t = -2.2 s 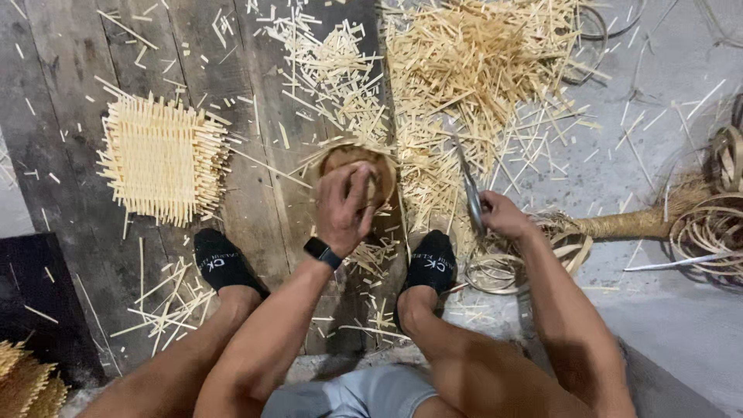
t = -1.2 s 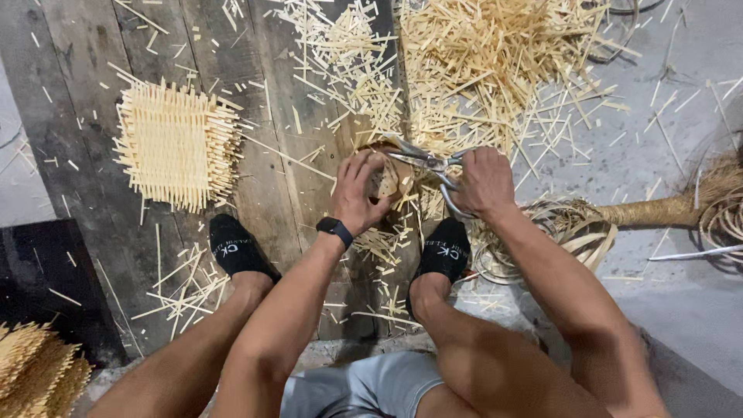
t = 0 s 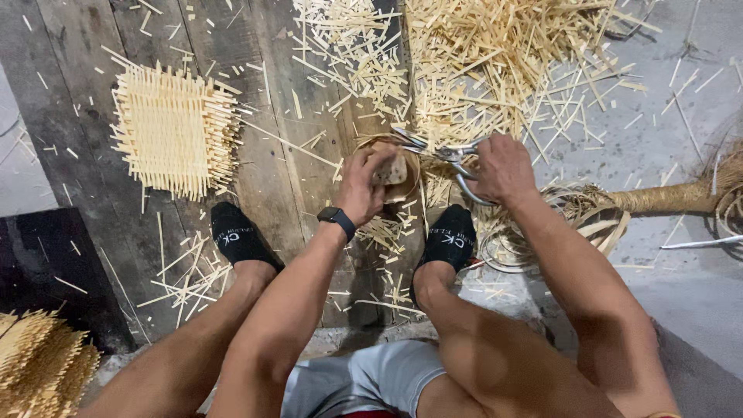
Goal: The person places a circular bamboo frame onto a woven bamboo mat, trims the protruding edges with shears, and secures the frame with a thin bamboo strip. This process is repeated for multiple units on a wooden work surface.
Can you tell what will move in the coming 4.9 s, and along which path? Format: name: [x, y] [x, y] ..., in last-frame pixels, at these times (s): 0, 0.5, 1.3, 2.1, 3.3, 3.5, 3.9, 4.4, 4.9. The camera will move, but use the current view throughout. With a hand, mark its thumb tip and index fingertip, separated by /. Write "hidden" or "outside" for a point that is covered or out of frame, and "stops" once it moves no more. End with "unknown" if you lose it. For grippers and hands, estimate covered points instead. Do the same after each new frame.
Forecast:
large metal shears: [443, 153] [441, 153] [452, 144] [430, 147] [446, 152] [486, 130] [489, 121] stops
round wooden mold with block handle: [385, 168] [387, 168] [375, 162] [383, 169] [382, 168] [381, 169] [394, 197] [393, 195] [386, 192]
small round woven bamboo tray: [384, 166] [385, 166] [374, 160] [381, 167] [381, 167] [381, 168] [396, 182] [393, 195] [386, 192]
left hand: [376, 186]/[390, 151] [397, 185]/[374, 148] [391, 179]/[365, 141] [381, 187]/[381, 150] [385, 183]/[375, 144] [366, 143]/[355, 134] [385, 177]/[388, 162] [366, 175]/[369, 167] [372, 202]/[369, 196]
right hand: [463, 174]/[485, 153] [459, 168]/[481, 152] [468, 167]/[490, 149] [458, 164]/[474, 152] [469, 163]/[475, 156] [483, 159]/[507, 152] [416, 183]/[417, 166] [418, 193]/[416, 186] [407, 192]/[414, 196]

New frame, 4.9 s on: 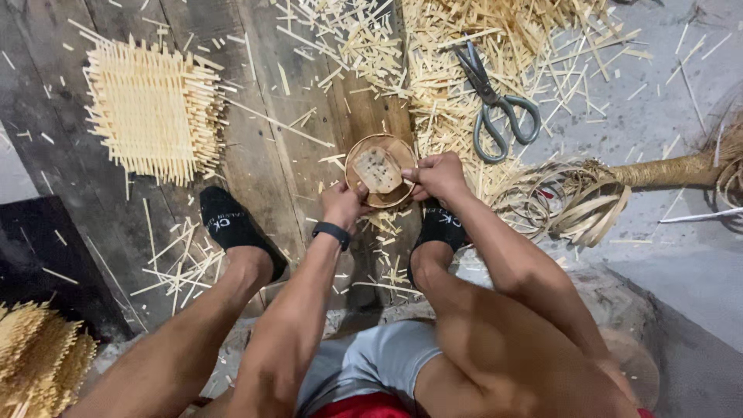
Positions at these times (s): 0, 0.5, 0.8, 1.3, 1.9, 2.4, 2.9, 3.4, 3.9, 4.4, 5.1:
round wooden mold with block handle: [381, 171] [384, 169] [395, 162] [406, 171] [389, 144] [376, 137] [375, 136] hidden hidden hidden hidden
small round woven bamboo tray: [381, 171] [379, 165] [385, 152] [340, 154] hidden hidden hidden hidden hidden hidden hidden
square woven bamboo mat: [150, 110] [150, 110] [150, 110] [150, 110] [150, 110] [150, 110] [124, 93] [338, 143] [358, 150] [361, 155] [360, 171]
left hand: [366, 181]/[364, 175] [360, 181]/[357, 172] [376, 140]/[375, 135] [320, 108]/[322, 130] [381, 138]/[380, 141] [200, 107]/[149, 96] [156, 127]/[149, 117] [340, 184]/[355, 169] [333, 149]/[326, 139] [323, 158]/[309, 144] [251, 145]/[236, 132]
right hand: [403, 170]/[410, 174] [397, 181]/[412, 165] [387, 181]/[407, 165] [406, 182]/[413, 169] [424, 141]/[401, 138] [403, 149]/[401, 160] [418, 153]/[411, 160] [431, 130]/[414, 137] [403, 149]/[408, 142] [399, 156]/[409, 144] [582, 233]/[584, 230]

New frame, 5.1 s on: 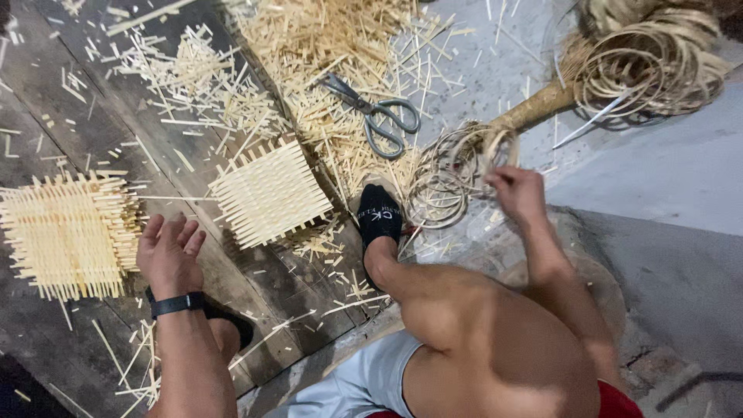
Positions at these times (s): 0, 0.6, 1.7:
thin bamboo ring: [499, 160] [352, 170] [232, 161]
left hand: [174, 221]/[158, 217] [268, 148]/[297, 140] [188, 140]/[240, 163]
right hand: [491, 177]/[493, 174] [407, 136]/[396, 141] [212, 158]/[214, 132]

